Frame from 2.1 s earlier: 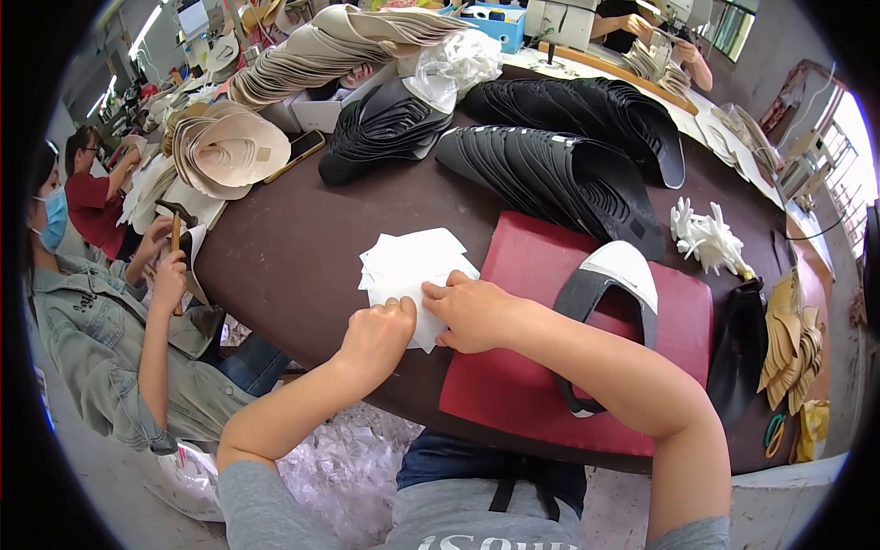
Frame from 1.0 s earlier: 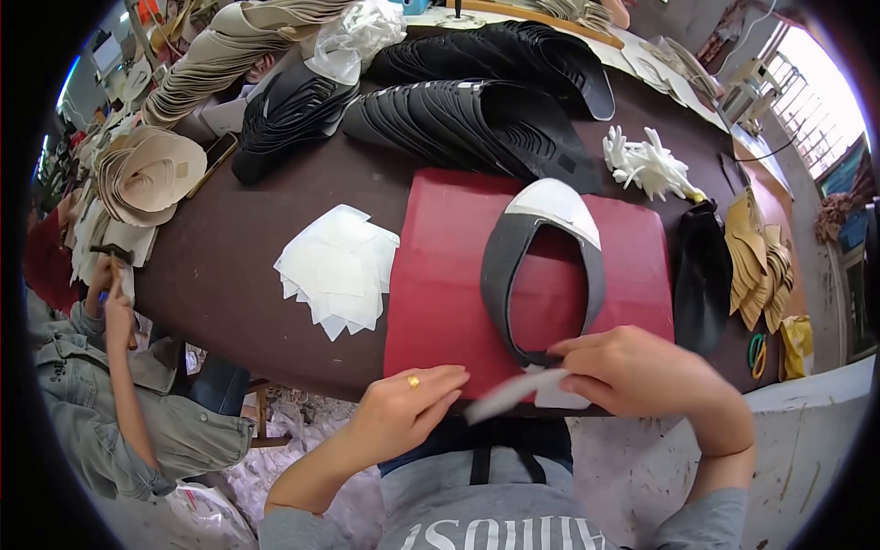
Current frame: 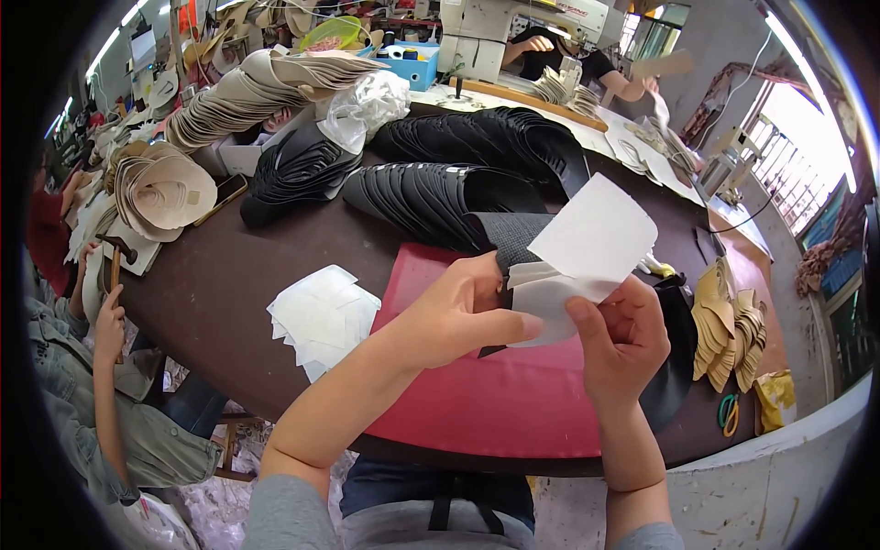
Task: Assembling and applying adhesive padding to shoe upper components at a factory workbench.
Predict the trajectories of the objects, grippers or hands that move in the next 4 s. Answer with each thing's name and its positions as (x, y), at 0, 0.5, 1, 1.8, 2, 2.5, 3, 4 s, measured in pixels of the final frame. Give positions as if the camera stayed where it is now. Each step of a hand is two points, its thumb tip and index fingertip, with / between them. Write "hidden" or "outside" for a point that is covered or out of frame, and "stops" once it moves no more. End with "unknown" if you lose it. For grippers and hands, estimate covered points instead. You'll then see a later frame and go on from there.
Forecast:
black shoe upper with white toe: (514, 245) (538, 265) (489, 249) (441, 272) (444, 294) (480, 308) (487, 304) (469, 314)
white adhesive padding piece: (577, 261) (584, 317) (566, 296) (490, 337) (507, 323) (453, 339) (459, 324) (464, 363)
left hand: (535, 326)/(549, 282) (568, 317)/(561, 318) (571, 311)/(565, 303) (468, 300)/(474, 266) (410, 331)/(411, 297) (417, 329)/(425, 302) (406, 333)/(422, 306) (431, 275)/(464, 289)
right hand: (564, 308)/(594, 275) (610, 273)/(619, 227) (602, 278)/(597, 266) (538, 327)/(536, 323) (539, 309)/(539, 304) (506, 328)/(503, 346) (528, 296)/(516, 306) (541, 298)/(550, 288)

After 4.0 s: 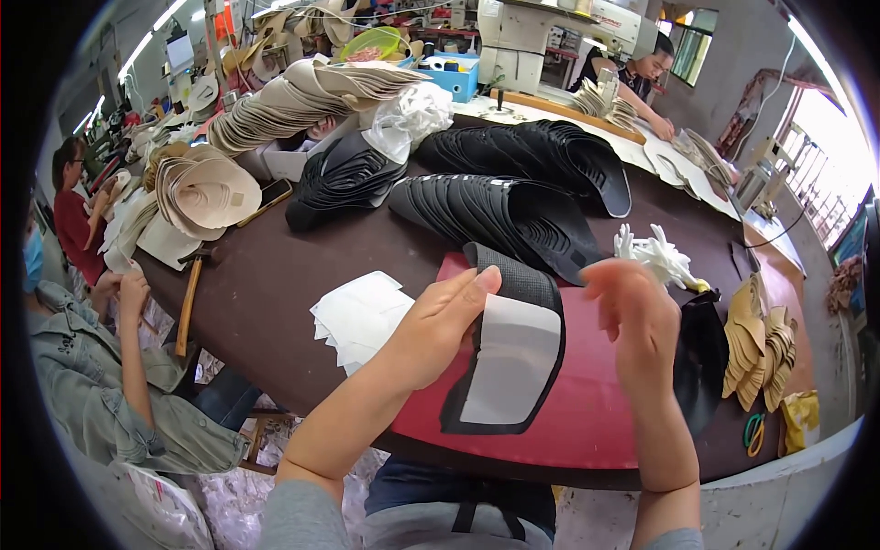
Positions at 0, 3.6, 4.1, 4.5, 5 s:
black shoe upper with white toe: (512, 316) (569, 312) (584, 283) (564, 275) (567, 275)
white adhesive padding piece: (512, 357) (603, 342) (592, 362) (622, 480) (618, 315)
left hand: (485, 276)/(512, 290) (536, 230)/(562, 266) (581, 287)/(589, 304) (549, 239)/(567, 247) (582, 333)/(585, 297)
right hand: (583, 297)/(591, 288) (601, 358)/(631, 312) (612, 335)/(619, 333) (592, 448)/(590, 454) (619, 329)/(642, 311)

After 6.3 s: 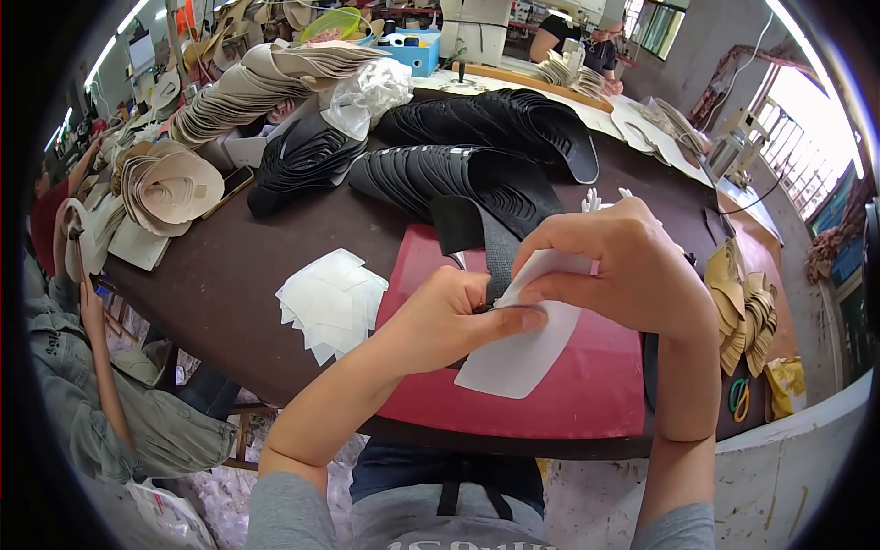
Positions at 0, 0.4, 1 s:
black shoe upper with white toe: (488, 247) (454, 224) (471, 236)
white adhesive padding piece: (529, 323) (506, 282) (486, 305)
left hand: (534, 320)/(518, 325) (517, 295)/(511, 293) (484, 296)/(486, 282)
right hand: (542, 293)/(537, 269) (571, 252)/(568, 239) (521, 294)/(528, 299)

